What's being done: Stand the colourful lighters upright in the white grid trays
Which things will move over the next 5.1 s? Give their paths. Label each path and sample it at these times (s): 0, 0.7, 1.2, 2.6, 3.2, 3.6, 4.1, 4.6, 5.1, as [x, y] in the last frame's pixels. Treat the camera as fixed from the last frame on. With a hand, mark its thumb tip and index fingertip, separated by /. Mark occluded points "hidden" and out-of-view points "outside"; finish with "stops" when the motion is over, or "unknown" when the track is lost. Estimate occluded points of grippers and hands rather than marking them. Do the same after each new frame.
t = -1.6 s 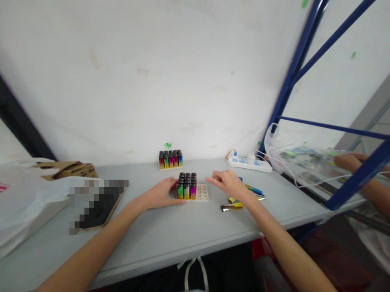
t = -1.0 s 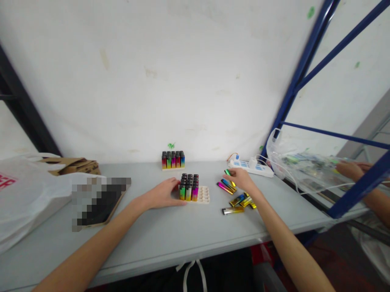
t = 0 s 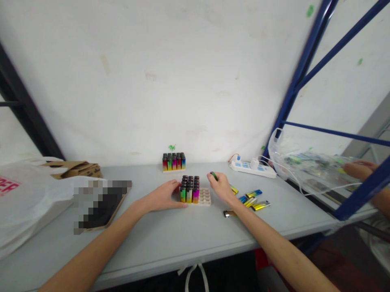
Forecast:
green and gold lighter: [214, 177] [210, 174] [203, 184] [202, 185] [202, 185] [202, 185] [202, 185] [202, 185] hidden
magenta and gold lighter: hidden hidden hidden [218, 181] [218, 174] [219, 176] [217, 177] [206, 185] [203, 188]
right hand: [208, 174]/[213, 184] [205, 174]/[206, 180] [201, 184]/[206, 190] [213, 183]/[214, 180] [211, 171]/[212, 179] [212, 174]/[217, 184] [210, 174]/[215, 183] [204, 182]/[210, 188] [202, 188]/[207, 191]

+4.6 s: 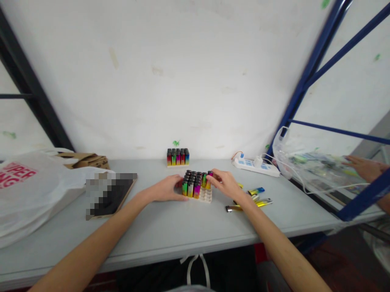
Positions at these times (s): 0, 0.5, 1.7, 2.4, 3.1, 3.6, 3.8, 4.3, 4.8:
blue and gold lighter: [239, 186] hidden [224, 160] [221, 172] [220, 175] [215, 176] [210, 184] [204, 185] [204, 184]
right hand: [207, 177]/[213, 183] [204, 182]/[210, 186] [218, 159]/[218, 165] [214, 169]/[218, 179] [214, 174]/[219, 181] [211, 173]/[213, 179] [207, 180]/[214, 186] [202, 186]/[207, 188] [232, 187]/[229, 181]

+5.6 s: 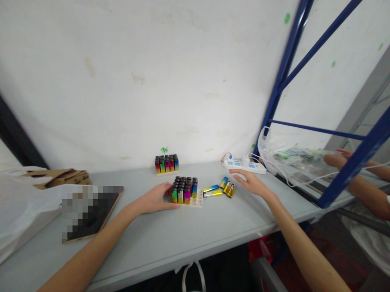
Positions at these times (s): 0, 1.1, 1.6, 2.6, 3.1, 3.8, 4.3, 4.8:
blue and gold lighter: [223, 183] [221, 166] [206, 175] [210, 176] [205, 182] [195, 193] stops
right hand: [234, 177]/[228, 172] [220, 166]/[219, 165] [202, 170]/[204, 177] [203, 174]/[208, 182] unknown

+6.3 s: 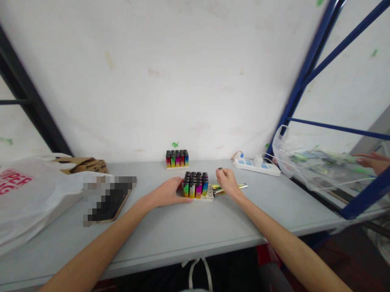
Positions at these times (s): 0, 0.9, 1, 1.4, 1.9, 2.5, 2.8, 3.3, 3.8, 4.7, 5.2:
silver and gold lighter: [221, 172] [218, 174] [218, 173] [215, 186] [206, 191] [203, 193] stops
blue and gold lighter: [217, 187] [217, 187] [217, 187] [217, 187] [217, 187] [217, 187] [220, 182] [222, 170] [220, 173] [220, 176] [217, 172]
right hand: [215, 169]/[221, 179] [212, 173]/[219, 182] [211, 172]/[215, 179] [210, 179]/[217, 187] [206, 191]/[213, 192] [222, 180]/[221, 180] [218, 186]/[218, 184] [221, 165]/[219, 173] [219, 163]/[221, 179] [218, 169]/[221, 180] [217, 164]/[209, 172]

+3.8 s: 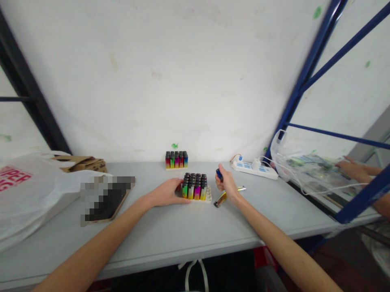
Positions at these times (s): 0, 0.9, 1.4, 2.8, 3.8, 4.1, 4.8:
blue and gold lighter: [219, 175] [219, 178] [217, 174] [209, 184] stops
silver and gold lighter: [221, 200] [221, 200] [221, 200] [226, 188] [222, 180] [221, 181] [214, 188]
right hand: [219, 165]/[220, 181] [217, 171]/[220, 182] [216, 166]/[208, 174] [218, 191]/[216, 189] [219, 172]/[223, 186] [219, 176]/[223, 188] [213, 181]/[214, 181]

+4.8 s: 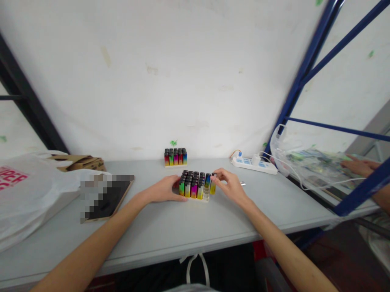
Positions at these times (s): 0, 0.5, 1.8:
silver and gold lighter: [242, 184] [242, 184] [226, 169]
right hand: [212, 178]/[213, 178] [208, 182]/[208, 180] [225, 169]/[223, 168]

